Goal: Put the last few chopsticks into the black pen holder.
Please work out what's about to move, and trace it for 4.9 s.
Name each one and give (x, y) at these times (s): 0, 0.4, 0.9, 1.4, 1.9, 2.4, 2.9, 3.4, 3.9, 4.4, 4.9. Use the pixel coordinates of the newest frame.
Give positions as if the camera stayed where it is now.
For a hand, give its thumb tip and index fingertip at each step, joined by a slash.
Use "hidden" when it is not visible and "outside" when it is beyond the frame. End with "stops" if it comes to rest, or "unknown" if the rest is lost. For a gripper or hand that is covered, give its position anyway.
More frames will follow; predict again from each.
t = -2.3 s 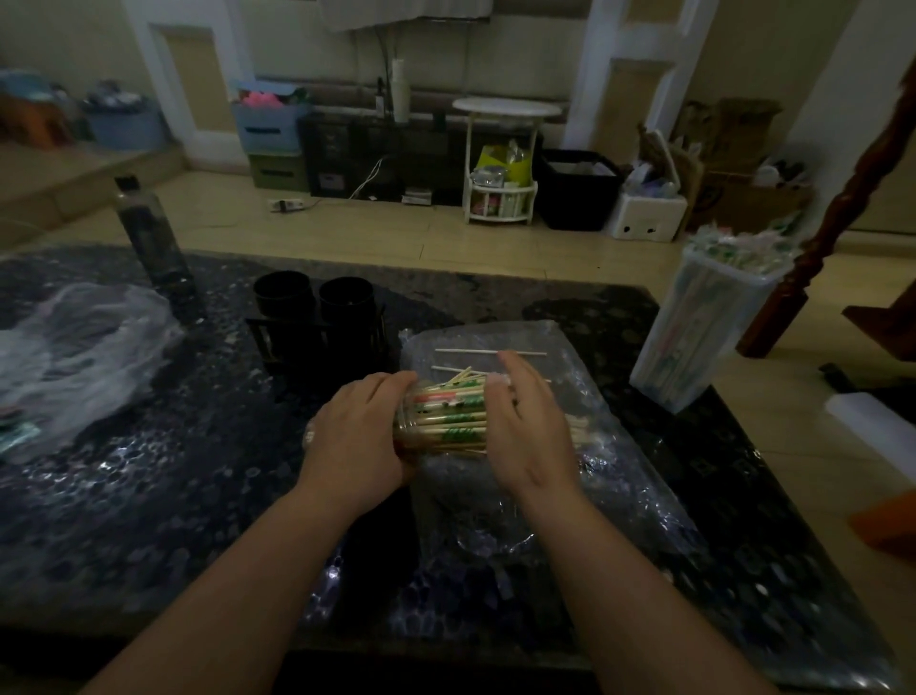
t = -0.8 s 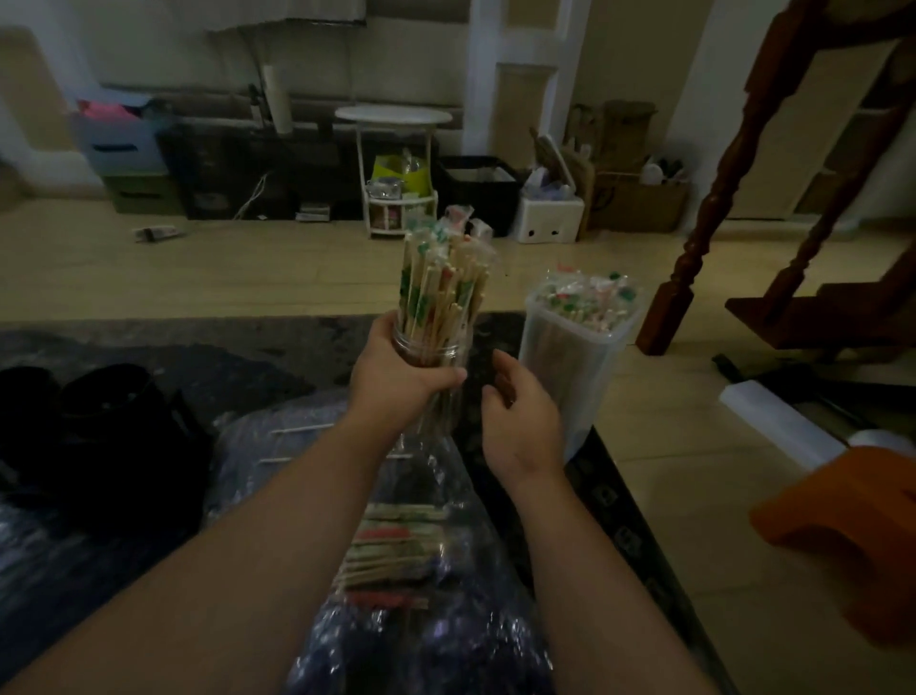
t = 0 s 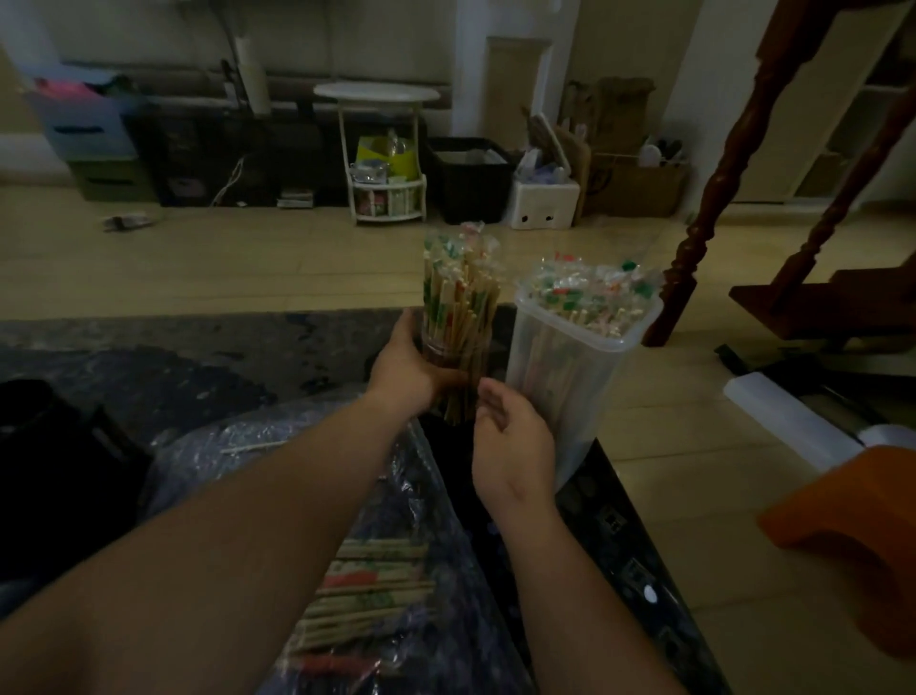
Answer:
black two-cup pen holder: (50, 473) (50, 473) (7, 461) outside outside outside outside outside (1, 630) (8, 628) outside
left hand: (479, 376)/(431, 316) (273, 409)/(228, 351) outside outside outside outside outside outside outside outside outside
right hand: (488, 407)/(483, 374) (392, 426)/(396, 394) (229, 476)/(239, 437) (240, 614)/(230, 576) outside outside outside/(272, 637) (295, 691)/(281, 670) outside outside/(267, 670) outside/(273, 693)

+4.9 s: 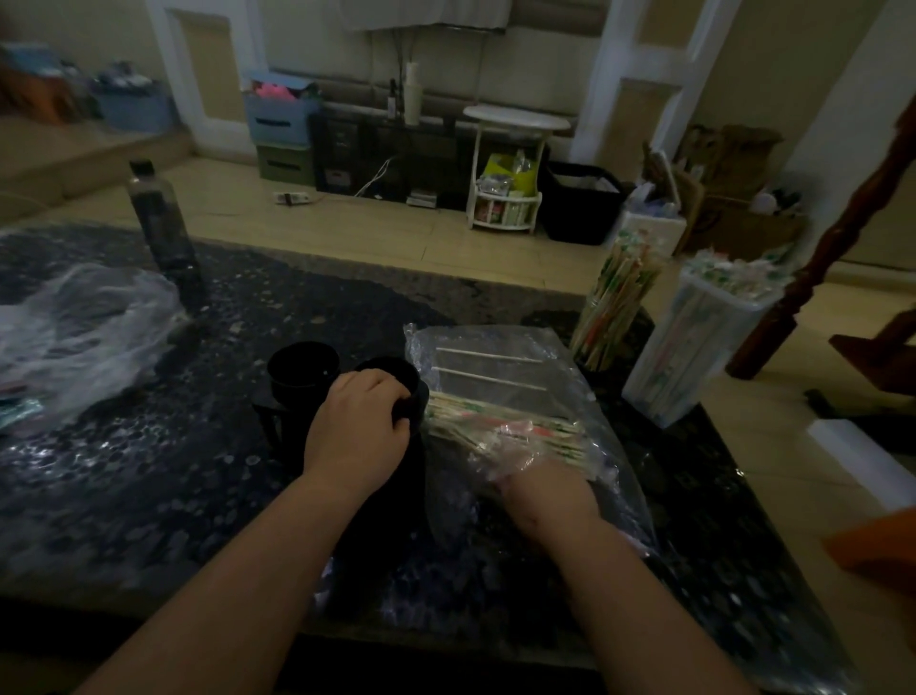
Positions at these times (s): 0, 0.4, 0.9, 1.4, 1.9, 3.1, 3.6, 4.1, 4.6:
small bunch of chopsticks with a red wrapper: (530, 476) (534, 473) (523, 376) (494, 349) (422, 373) stops
left hand: (406, 412)/(404, 388) (385, 414)/(386, 392) (385, 417)/(368, 370) (387, 416)/(341, 346) (395, 415)/(351, 354) (395, 417)/(352, 359) stops
right hand: (507, 475)/(505, 464) (490, 465)/(496, 461) (491, 359)/(510, 375) (462, 312)/(453, 334) (409, 369)/(424, 357) (502, 476)/(506, 472) (507, 468)/(497, 452) (497, 473)/(503, 467) (504, 480)/(504, 465)

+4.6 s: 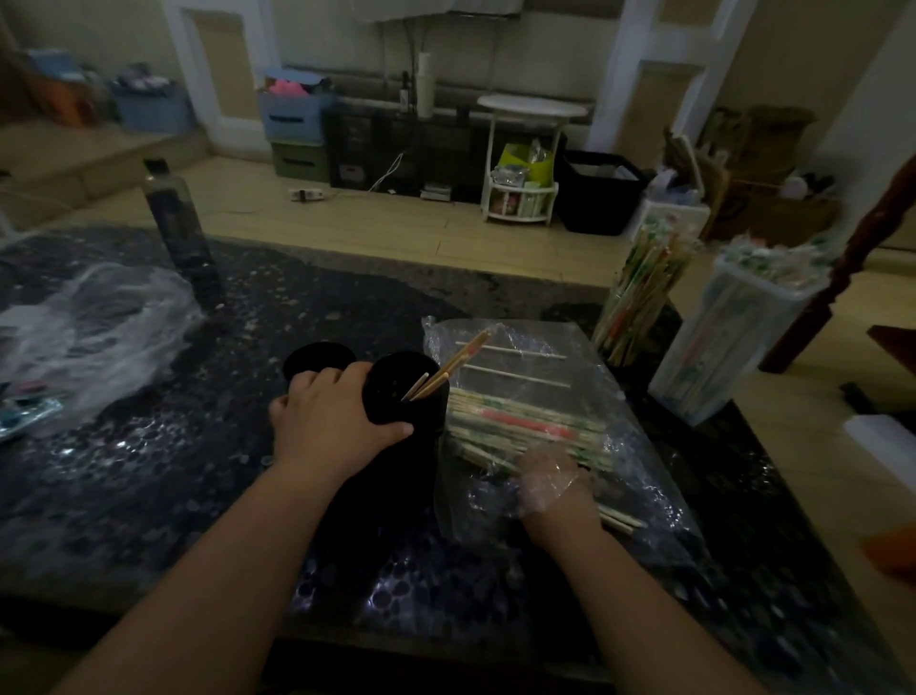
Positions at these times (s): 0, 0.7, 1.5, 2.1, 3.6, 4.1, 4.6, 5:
small bunch of chopsticks in green-printed wrappers: (547, 487) (552, 498) (556, 504) (566, 490) (517, 358) (470, 362) stops
right hand: (526, 481)/(525, 465) (531, 482)/(524, 467) (536, 486)/(531, 469) (513, 467)/(523, 458) (490, 327)/(481, 364) (452, 360)/(469, 345) (497, 388)/(497, 399) (533, 460)/(542, 479)

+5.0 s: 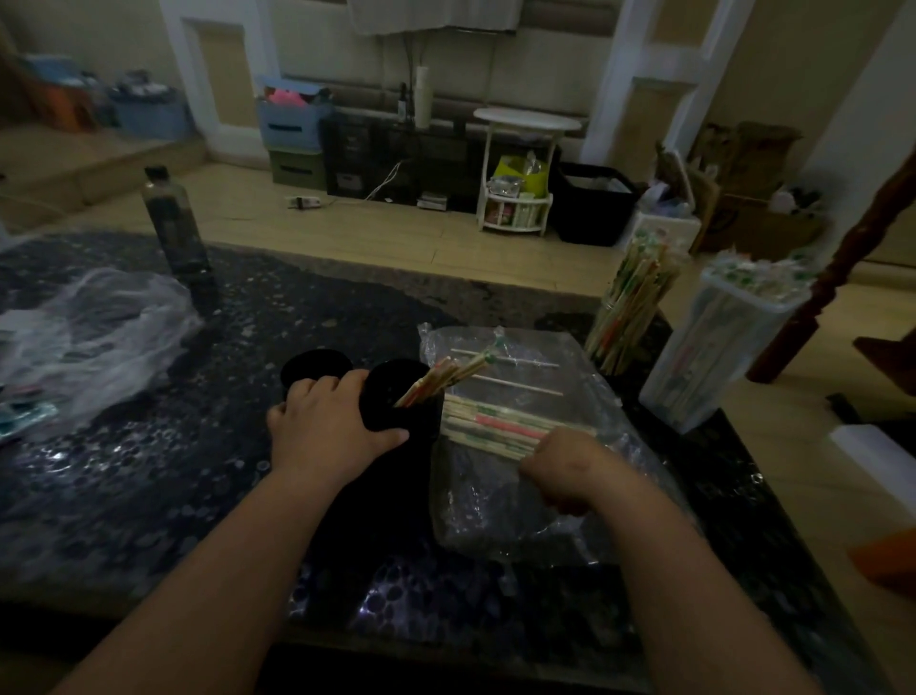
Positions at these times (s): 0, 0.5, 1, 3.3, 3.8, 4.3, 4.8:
right hand: (526, 466)/(535, 484) (553, 507)/(564, 504) (553, 486)/(562, 443) unknown

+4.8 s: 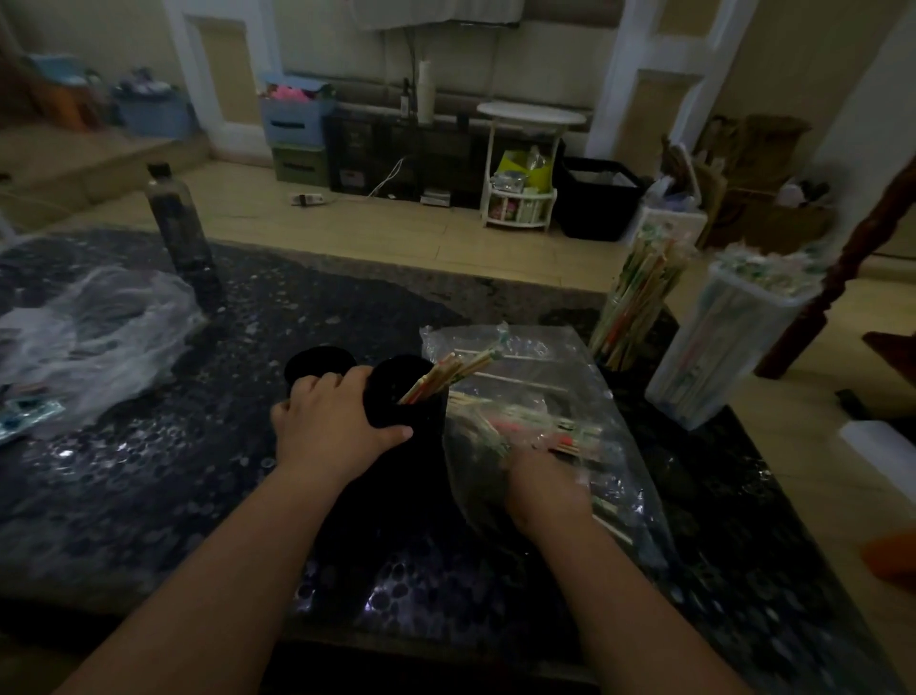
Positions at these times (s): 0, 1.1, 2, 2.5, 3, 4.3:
bunch of chopsticks in clear wrappers: (551, 487) (525, 342) (488, 368) (467, 359) (455, 369) (455, 369)
right hand: (523, 480)/(517, 456) (503, 342)/(529, 350) (444, 367)/(444, 367) (455, 356)/(472, 355) (475, 398)/(480, 370) (529, 464)/(538, 439)

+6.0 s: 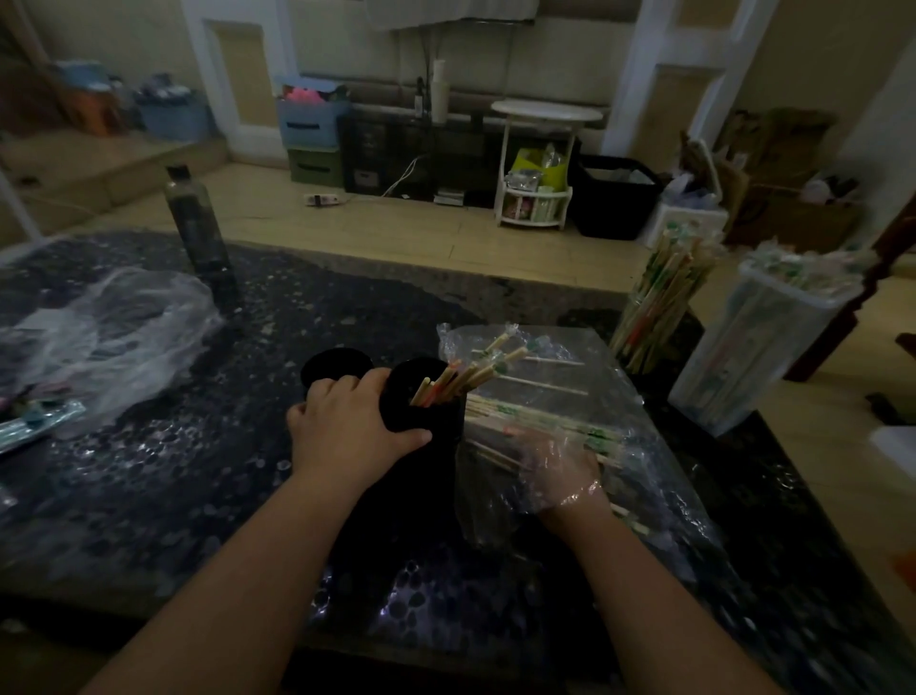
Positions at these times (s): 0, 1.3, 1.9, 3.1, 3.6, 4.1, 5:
bunch of chopsticks in red and green wrappers: (555, 473) (569, 471) (522, 393) (522, 405) (560, 372) (503, 378) (457, 368)
left hand: (431, 424)/(387, 364) (433, 423)/(387, 365) (431, 424)/(387, 365) (431, 425)/(389, 366) (432, 422)/(387, 361) (431, 421)/(383, 356) (457, 398)/(396, 281)
right hand: (521, 474)/(509, 442) (515, 467)/(534, 474) (496, 389)/(517, 408) (502, 353)/(518, 381) (537, 331)/(525, 377) (460, 371)/(463, 374) (499, 338)/(487, 334)

